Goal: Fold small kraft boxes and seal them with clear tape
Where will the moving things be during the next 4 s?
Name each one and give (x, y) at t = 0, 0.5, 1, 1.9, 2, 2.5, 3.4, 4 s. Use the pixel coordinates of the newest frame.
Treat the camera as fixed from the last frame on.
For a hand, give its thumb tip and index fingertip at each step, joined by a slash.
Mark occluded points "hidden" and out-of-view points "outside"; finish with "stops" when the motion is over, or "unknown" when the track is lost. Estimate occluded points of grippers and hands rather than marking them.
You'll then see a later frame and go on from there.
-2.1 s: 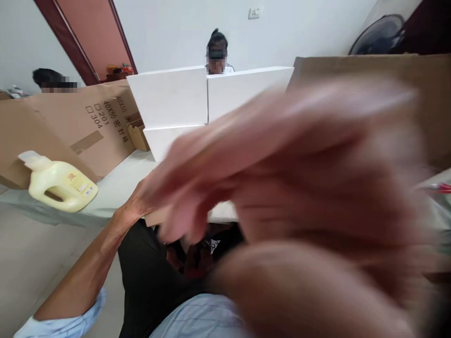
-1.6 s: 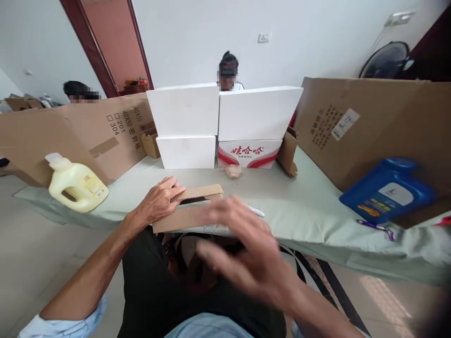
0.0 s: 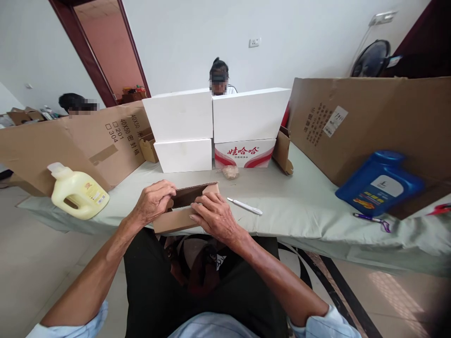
small kraft box: (186, 209) (186, 207) (187, 208) (194, 205) (193, 203) (191, 199) (183, 210) (185, 224)
left hand: (170, 192)/(176, 199) (162, 200)/(173, 194) (173, 207)/(177, 197) (167, 225)/(157, 196) (169, 217)/(153, 192) (171, 192)/(145, 181) (198, 191)/(202, 178) (204, 187)/(206, 188)
right hand: (193, 212)/(192, 208) (194, 206)/(200, 204) (201, 224)/(207, 223) (219, 204)/(220, 187) (220, 201)/(221, 185) (216, 209)/(218, 209) (219, 219)/(230, 229) (221, 230)/(229, 238)

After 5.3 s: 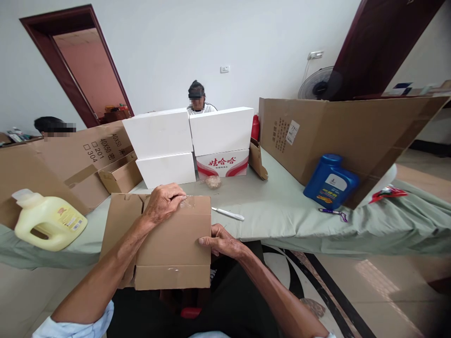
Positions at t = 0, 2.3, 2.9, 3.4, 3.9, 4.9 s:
small kraft box: (161, 240) (302, 136) (266, 156) (261, 154) (263, 153) (268, 152)
left hand: (185, 195)/(186, 201) (184, 216)/(182, 216) (184, 231)/(185, 231) (185, 230)/(186, 230) unknown
right hand: (199, 242)/(209, 249) (306, 164)/(305, 172) (273, 170)/(268, 171) (265, 172)/(265, 170) (265, 174)/(268, 169) (264, 186)/(265, 184)

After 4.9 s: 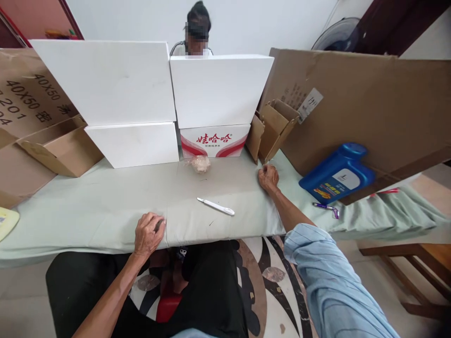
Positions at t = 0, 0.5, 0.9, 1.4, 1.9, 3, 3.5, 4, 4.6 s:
small kraft box: (62, 148) (62, 148) (62, 148) (62, 148) (62, 148) (62, 148) (76, 142) (64, 173) (139, 207)
left hand: (164, 220)/(165, 221) (164, 219)/(166, 220) (160, 219)/(165, 221) (152, 219)/(159, 215) (119, 220)/(126, 214) (112, 220)/(118, 215) (72, 152)/(58, 137) (38, 176)/(33, 176) (100, 232)/(110, 230)
right hand: (260, 170)/(261, 168) (262, 173)/(260, 172) (258, 178)/(256, 176) (235, 199)/(234, 196) (227, 214)/(225, 214) (208, 202)/(206, 205) (220, 197)/(219, 198) (222, 195)/(219, 199) (178, 210)/(179, 177)

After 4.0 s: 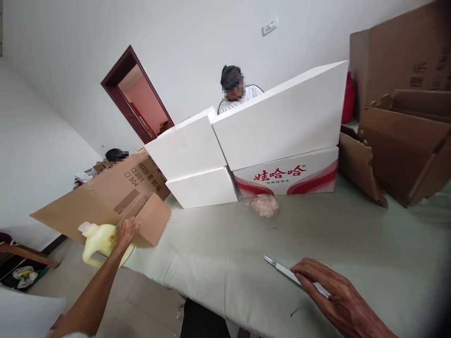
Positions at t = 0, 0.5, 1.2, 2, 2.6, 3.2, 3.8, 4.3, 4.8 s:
small kraft box: (150, 219) (187, 265) (202, 243) (200, 262) (194, 257) (197, 262) (198, 265) (197, 263) (198, 256)
white utility knife: (292, 276) (292, 276) (292, 276) (292, 276) (276, 269) (176, 265) (178, 269) (182, 262) (247, 234)
left hand: (138, 222)/(136, 221) (155, 286)/(163, 286) (175, 284)/(174, 250) (167, 307)/(162, 261) (171, 299)/(155, 261) (174, 302)/(164, 264) (174, 302)/(164, 264) (174, 295)/(166, 260) (174, 290)/(167, 253)
right hand: (294, 272)/(290, 277) (228, 279)/(230, 230) (216, 257)/(216, 246) (228, 222)/(234, 266) (281, 271)/(289, 277) (186, 262)/(194, 266) (191, 262)/(201, 265) (216, 249)/(212, 261) (258, 240)/(266, 242)

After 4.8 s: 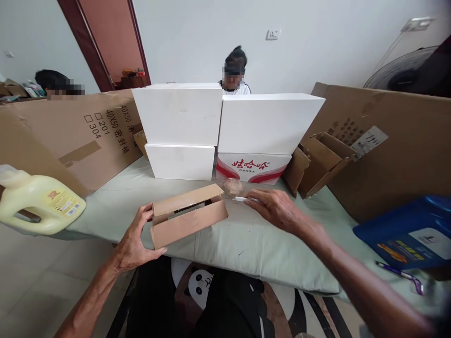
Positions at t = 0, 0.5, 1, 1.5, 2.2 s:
small kraft box: (189, 216) (184, 215) (181, 216) (181, 215) (177, 214)
white utility knife: (243, 200) (255, 231) stops
left hand: (163, 243)/(159, 211) (156, 242)/(158, 214) (164, 203)/(172, 195) (173, 189)/(180, 191) (157, 189)/(167, 191)
right hand: (244, 206)/(244, 209) (230, 210)/(228, 200) (198, 211)/(196, 201) (198, 213)/(198, 202) (201, 222)/(200, 225)

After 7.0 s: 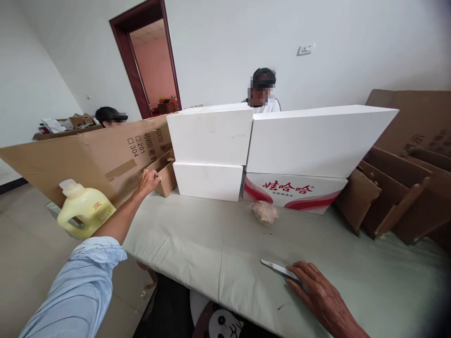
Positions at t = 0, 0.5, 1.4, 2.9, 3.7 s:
small kraft box: (163, 176) (157, 188) (218, 259) (222, 281) (214, 260)
left hand: (160, 177)/(157, 176) (141, 187)/(140, 193) (170, 278)/(176, 279) (181, 306)/(181, 241) (187, 288)/(171, 227)
right hand: (288, 278)/(286, 270) (297, 280)/(293, 276) (259, 287)/(262, 242) (270, 264)/(241, 280) (262, 258)/(255, 248)

